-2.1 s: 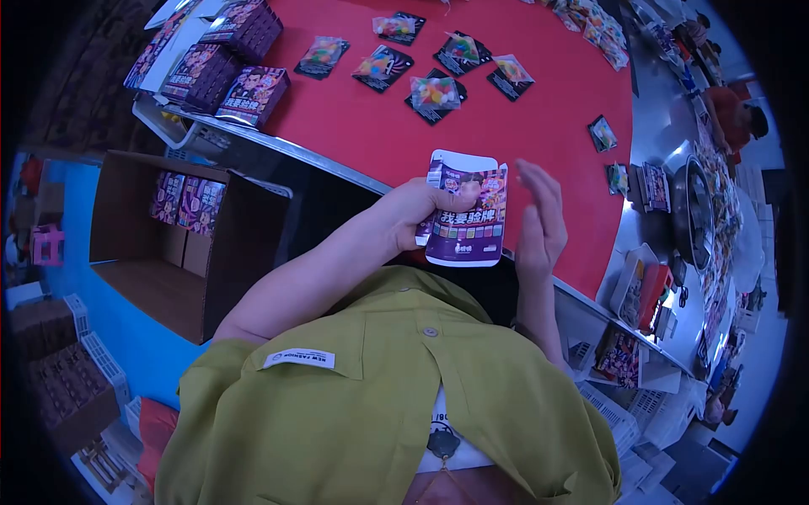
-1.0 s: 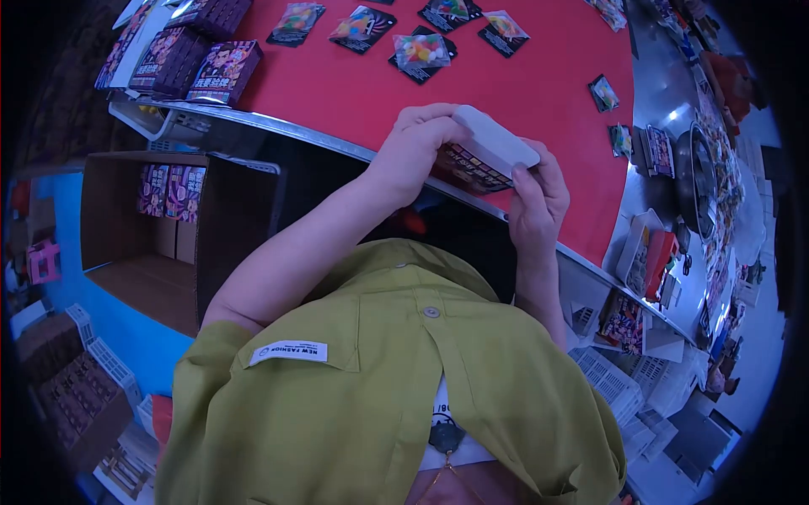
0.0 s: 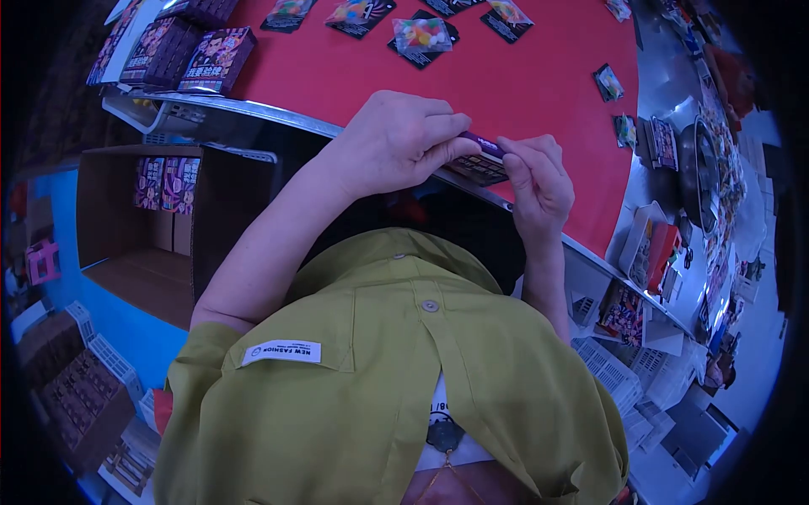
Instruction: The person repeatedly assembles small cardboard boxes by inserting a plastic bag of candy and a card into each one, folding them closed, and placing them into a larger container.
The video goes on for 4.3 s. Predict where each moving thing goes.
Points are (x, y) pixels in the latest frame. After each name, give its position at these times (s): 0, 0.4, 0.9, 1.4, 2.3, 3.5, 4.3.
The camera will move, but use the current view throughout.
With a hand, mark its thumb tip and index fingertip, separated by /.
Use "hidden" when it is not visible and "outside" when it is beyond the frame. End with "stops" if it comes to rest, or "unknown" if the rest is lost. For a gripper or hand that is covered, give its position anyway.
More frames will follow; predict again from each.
purple printed candy box: (480, 159) (474, 159) (470, 149) (461, 149) (354, 57) (439, 97) (459, 130)
left hand: (460, 149)/(461, 126) (457, 146)/(480, 132) (445, 135)/(467, 114) (436, 140)/(453, 113) (374, 52)/(390, 42) (455, 135)/(473, 89) (435, 96)/(447, 88)
right hand: (499, 159)/(502, 143) (489, 170)/(497, 146) (494, 157)/(501, 136) (490, 158)/(492, 142) (421, 34)/(450, 28) (477, 86)/(466, 71) (509, 140)/(506, 102)

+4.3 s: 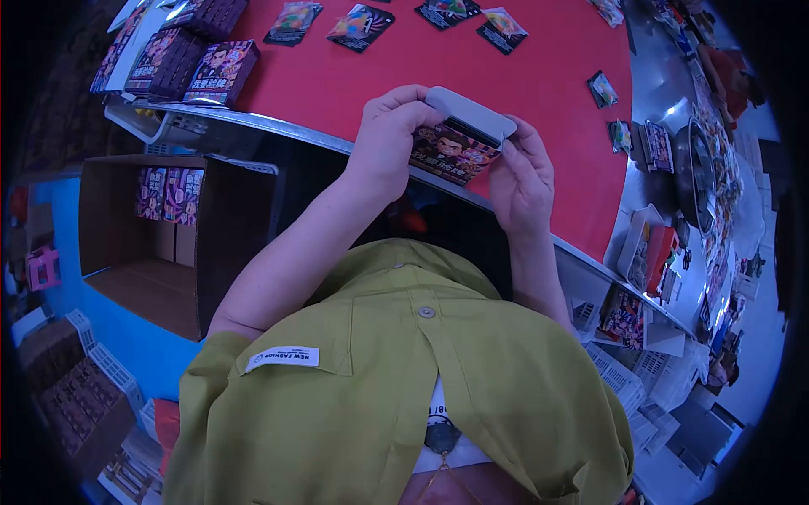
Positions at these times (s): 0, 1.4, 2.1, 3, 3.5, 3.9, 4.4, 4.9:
purple printed candy box: (459, 141) (449, 152) (234, 60) (213, 70) stops
purple printed candy box: hidden hidden (676, 149) (672, 92) (461, 148) (437, 155) (456, 171) (476, 153)
left hand: (435, 109)/(446, 101) (464, 196)/(453, 115) (237, 70)/(236, 36) (396, 46)/(398, 20) (462, 143)/(483, 103) (462, 156)/(480, 136) (460, 150)/(466, 143) (391, 104)/(388, 103)
right hand: (507, 150)/(503, 113) (467, 158)/(467, 131) (576, 126)/(579, 113) (670, 126)/(673, 116) (469, 140)/(483, 87) (447, 112)/(461, 80) (513, 112)/(490, 100) (493, 175)/(505, 149)

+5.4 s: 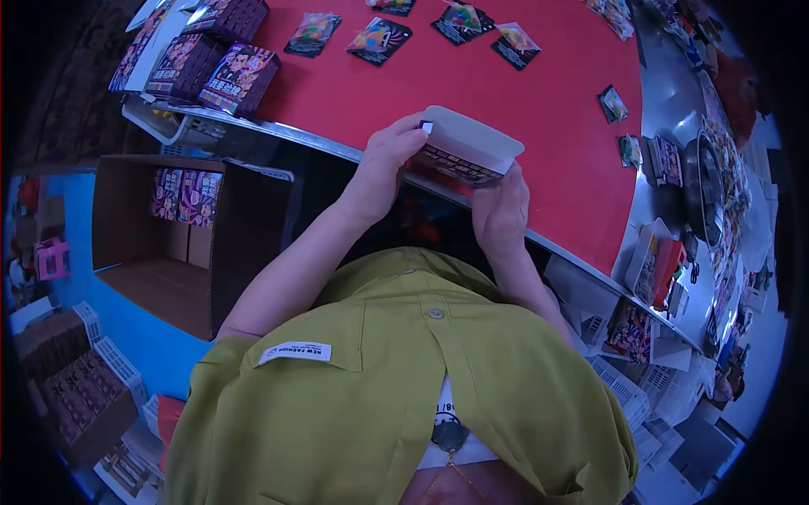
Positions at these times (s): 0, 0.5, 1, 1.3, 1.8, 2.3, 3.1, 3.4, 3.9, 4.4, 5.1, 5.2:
purple printed candy box: (465, 151) (477, 146) (456, 152) (452, 159) (452, 164) (435, 146) (314, 69) (314, 81) (381, 133) (426, 120) (423, 127) (425, 126)
candy bag with black card: (378, 39) (378, 39) (378, 39) (378, 39) (378, 39) (378, 39) (378, 44) (385, 33) (420, 52) (439, 71) (455, 86) (449, 90)
left hand: (411, 124)/(445, 117) (427, 122)/(472, 121) (429, 142)/(443, 118) (437, 161)/(442, 137) (435, 162)/(440, 148) (427, 167)/(417, 135) (329, 61)/(342, 51) (329, 74)/(345, 60) (384, 127)/(425, 120) (426, 154)/(463, 112) (424, 169)/(461, 113) (426, 175)/(463, 114)
right hand: (507, 170)/(483, 138) (510, 160)/(512, 140) (486, 159)/(488, 138) (477, 168)/(479, 147) (473, 175)/(478, 152) (473, 155)/(477, 134) (365, 38)/(404, 25) (375, 31)/(396, 12) (428, 39)/(429, 20) (461, 72)/(440, 41) (472, 97)/(471, 61) (473, 91)/(467, 65)

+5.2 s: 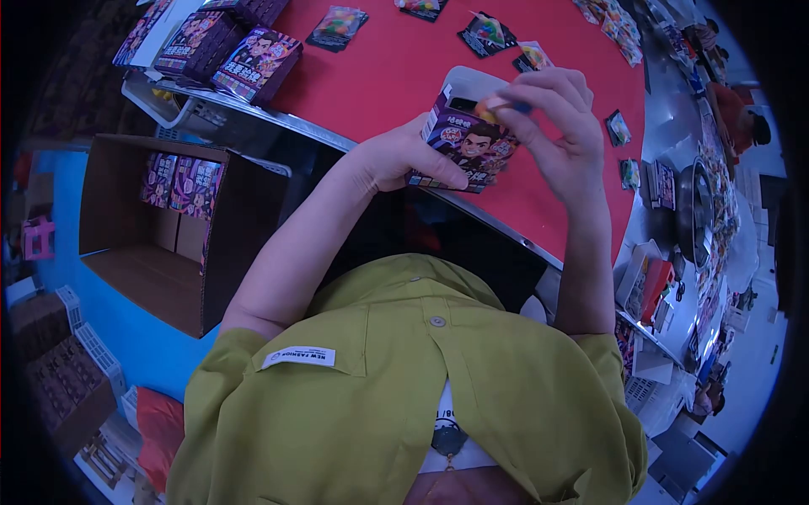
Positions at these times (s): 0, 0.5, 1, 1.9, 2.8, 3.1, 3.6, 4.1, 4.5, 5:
purple printed candy box: (465, 140) (468, 135) (460, 134) (459, 148) (442, 76) (309, 41) (245, 59) stops
left hand: (460, 188)/(493, 130) (460, 154)/(467, 103) (439, 100)/(459, 100) (454, 141)/(458, 120) (338, 79)/(333, 51) (316, 87)/(313, 58) (298, 100)/(303, 76) (352, 101)/(355, 74) (342, 101)/(341, 78) (475, 102)/(492, 93)
right hand: (513, 112)/(512, 87) (485, 146)/(483, 123) (488, 145)/(494, 108) (488, 152)/(486, 130) (494, 67)/(486, 59) (346, 1)/(340, 7) (282, 18)/(297, 24) (658, 180)/(670, 180) (660, 186)/(657, 186) (669, 182)/(672, 175)

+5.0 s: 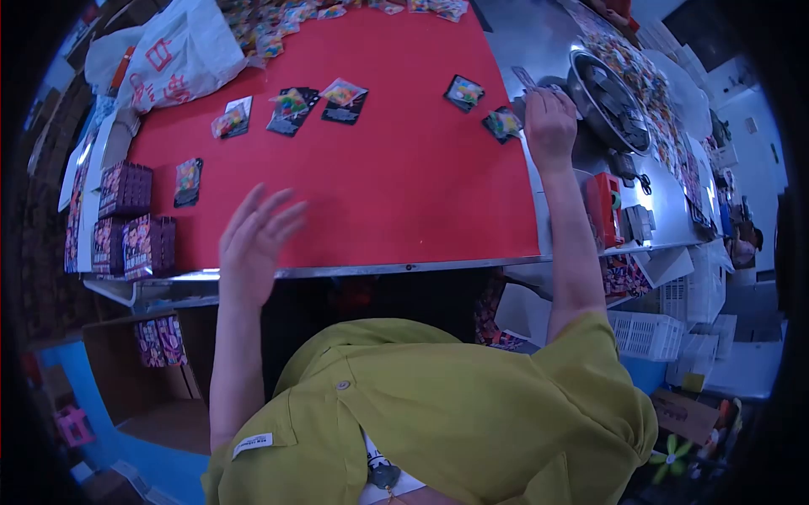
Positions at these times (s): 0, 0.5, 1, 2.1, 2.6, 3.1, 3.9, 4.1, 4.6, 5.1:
purple printed candy box: (531, 86) (311, 251) (329, 246) (305, 229) (293, 254) (287, 257) (288, 256) (287, 258) (289, 262) (293, 246)
left hand: (248, 212)/(271, 185) (324, 260)/(340, 217) (321, 236)/(328, 228) (280, 225)/(294, 206) (280, 257)/(281, 232) (279, 256)/(278, 235) (277, 248)/(279, 237) (278, 248)/(280, 235) (271, 254)/(280, 238) (247, 246)/(254, 218)
right hand: (532, 104)/(530, 95) (320, 236)/(307, 206) (355, 228)/(342, 202) (331, 209)/(321, 194) (315, 258)/(309, 240) (312, 256)/(304, 237) (304, 253)/(307, 239) (305, 249)/(306, 238) (316, 255)/(302, 239) (322, 244)/(307, 231)

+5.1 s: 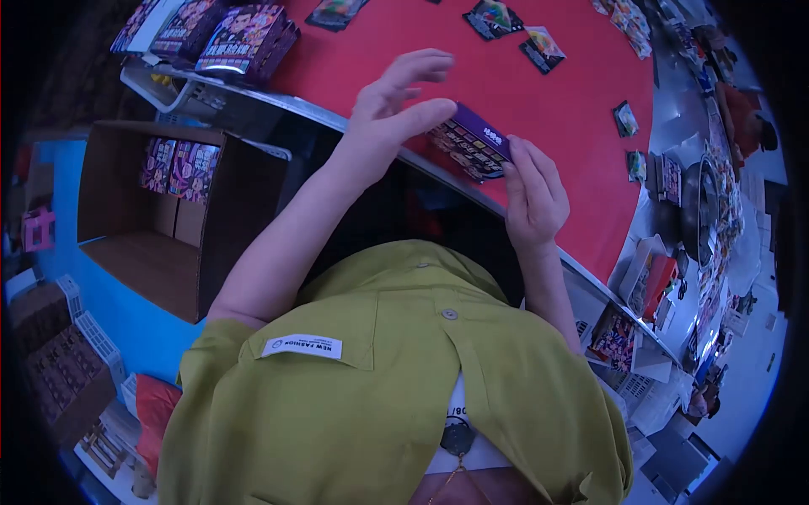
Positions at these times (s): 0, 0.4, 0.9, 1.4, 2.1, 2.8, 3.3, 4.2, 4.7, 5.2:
purple printed candy box: (471, 143) (439, 105) (430, 111) (427, 119) (420, 123) (414, 128) (435, 153) (468, 129) (477, 130) (473, 136)
candy bag with black card: (542, 49) (542, 49) (525, 58) (478, 106) (481, 111) (495, 103) (485, 79) hidden hidden hidden
left hand: (450, 110)/(470, 89) (426, 66)/(477, 82) (439, 90)/(458, 88) (445, 105)/(456, 105) (444, 114)/(453, 113) (438, 124)/(447, 124) (437, 135)/(478, 142) (456, 110)/(469, 99) (460, 125)/(484, 111) (462, 154)/(476, 106)
right hand: (500, 162)/(509, 142) (491, 144)/(513, 89) (508, 67)/(538, 45) (495, 108)/(506, 84) (481, 116)/(517, 90) (497, 98)/(519, 85) (485, 81)/(483, 52) (518, 134)/(533, 89) (506, 131)/(507, 111) (493, 154)/(496, 124)

